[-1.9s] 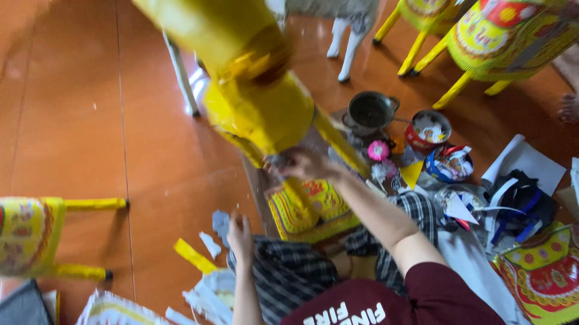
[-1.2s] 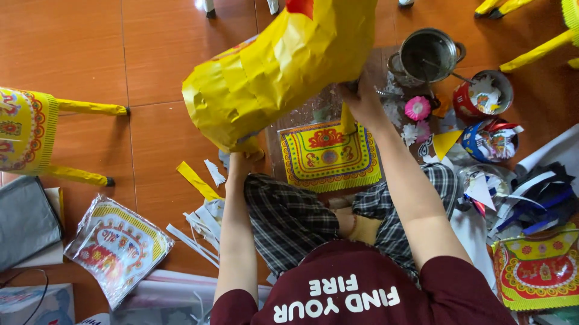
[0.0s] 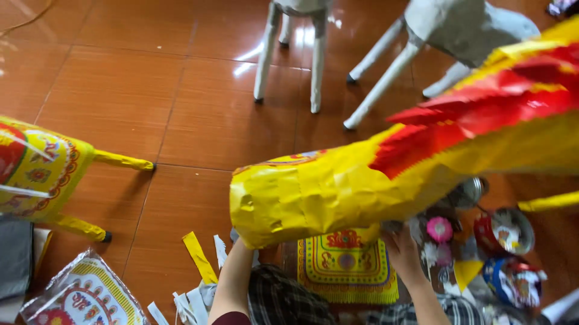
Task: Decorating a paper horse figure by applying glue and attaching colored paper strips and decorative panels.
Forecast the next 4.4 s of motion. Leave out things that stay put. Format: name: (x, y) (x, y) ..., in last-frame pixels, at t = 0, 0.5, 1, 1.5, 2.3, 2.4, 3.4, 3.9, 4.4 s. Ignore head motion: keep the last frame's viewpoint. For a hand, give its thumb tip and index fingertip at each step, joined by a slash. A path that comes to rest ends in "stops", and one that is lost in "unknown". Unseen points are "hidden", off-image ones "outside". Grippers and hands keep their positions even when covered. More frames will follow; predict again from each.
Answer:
yellow paper horse with red mane: (362, 185) (357, 189) (309, 193) (309, 193) (314, 187) (320, 186) (311, 175) (318, 164) (324, 159)
thin dark glue brush: hidden hidden hidden (461, 202) (440, 215) (455, 222) (442, 188) (295, 241) (298, 235)
left hand: (223, 148)/(219, 140) (205, 154)/(197, 146) (233, 244)/(229, 238) (240, 259)/(237, 256) (266, 248)/(247, 230) (273, 242)/(254, 229) (262, 231)/(254, 230) (260, 226)/(250, 224) (264, 223)/(254, 215)
right hand: (395, 228)/(386, 214) (384, 236)/(391, 222) (417, 211)/(427, 206) (454, 216)/(450, 213) (442, 239)/(433, 228) (441, 265)/(443, 249) (430, 245)/(432, 226) (305, 261)/(307, 257) (312, 258)/(304, 252)

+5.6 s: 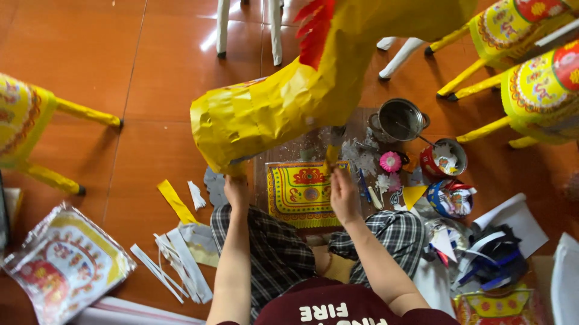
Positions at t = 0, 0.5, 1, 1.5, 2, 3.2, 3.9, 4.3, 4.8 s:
yellow paper horse with red mane: (285, 104) (278, 102) (270, 104) (283, 90) stops
thin dark glue brush: (327, 158) (316, 153) (390, 137) (388, 119) (331, 198) (330, 229) (351, 208) (394, 146) (362, 137)
grey scalloped paper cutout: (214, 185) (214, 185) (214, 185) (214, 185) (214, 185) (214, 185) (214, 185) (223, 194) (216, 182)
left hand: (244, 176)/(233, 169) (245, 177)/(236, 170) (239, 176)/(232, 170) (266, 183)/(262, 179) (284, 185)/(282, 176) (287, 198)/(285, 182) (220, 182)/(213, 180) (240, 181)/(221, 186) (222, 185)/(218, 187)
right hand: (331, 172)/(325, 169) (318, 167)/(318, 166) (392, 143)/(391, 141) (407, 131)/(399, 121) (346, 208)/(340, 195) (340, 233)/(332, 220) (345, 213)/(346, 203) (397, 156)/(402, 145) (380, 154)/(381, 137)

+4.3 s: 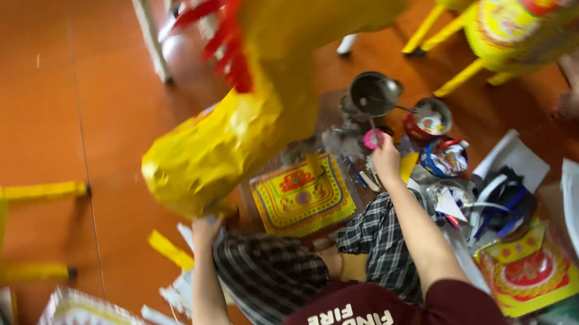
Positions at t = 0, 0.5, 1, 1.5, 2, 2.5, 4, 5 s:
yellow patterned fringed paper panel: (303, 197) (303, 197) (303, 197) (303, 197) (303, 197) (303, 197) (302, 201) (266, 219)
thin dark glue brush: (374, 129) (339, 127) (339, 127) (339, 127) (339, 127) (339, 127) (339, 127) hidden
grey scalloped paper cutout: (214, 227) (204, 218) (184, 223) (275, 222) (284, 192) (290, 203) (300, 195) (262, 223)
left hand: (226, 214)/(209, 223) (209, 223)/(206, 226) (180, 227)/(175, 223) (273, 222)/(267, 211) (266, 189)/(264, 184) (295, 190)/(285, 172) (259, 209)/(253, 206) (176, 243)/(175, 240)
right hand: (379, 147)/(381, 134) (361, 151)/(357, 134) (337, 211)/(331, 201) (284, 220)/(279, 214) (293, 210)/(299, 200) (297, 212)/(306, 202) (296, 220)/(296, 219) (305, 173)/(298, 160)

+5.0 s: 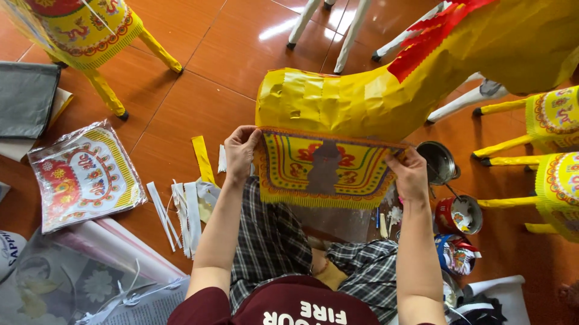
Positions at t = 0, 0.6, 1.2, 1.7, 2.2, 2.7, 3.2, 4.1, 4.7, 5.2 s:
yellow paper horse with red mane: (375, 97) (375, 97) (375, 97) (366, 95) (362, 97) (365, 96) (365, 85) (342, 70) stops
yellow patterned fringed paper panel: (326, 169) (329, 142) (330, 141) (328, 140) (320, 139) (323, 142) (315, 133) (317, 118) (323, 120) (316, 121)
grey scalloped paper cutout: (325, 167) (329, 142) (329, 141) (327, 144) (322, 144) (320, 142) (314, 134) (318, 118) (323, 120) (316, 120)
left hand: (262, 130)/(261, 129) (268, 117)/(262, 118) (270, 112)/(261, 103) (353, 105)/(342, 75) (349, 102)/(338, 77) (344, 91)/(341, 59) (275, 134)/(262, 113) (255, 122)/(251, 109) (264, 127)/(261, 126) (255, 125)/(256, 125)
right hand: (386, 154)/(388, 141) (399, 131)/(397, 146) (397, 131)/(396, 140) (395, 126)/(400, 133) (388, 125)/(432, 94) (422, 123)/(432, 109) (305, 99)/(305, 71) (355, 85)/(355, 64) (372, 145)/(376, 139) (365, 147)/(368, 143)

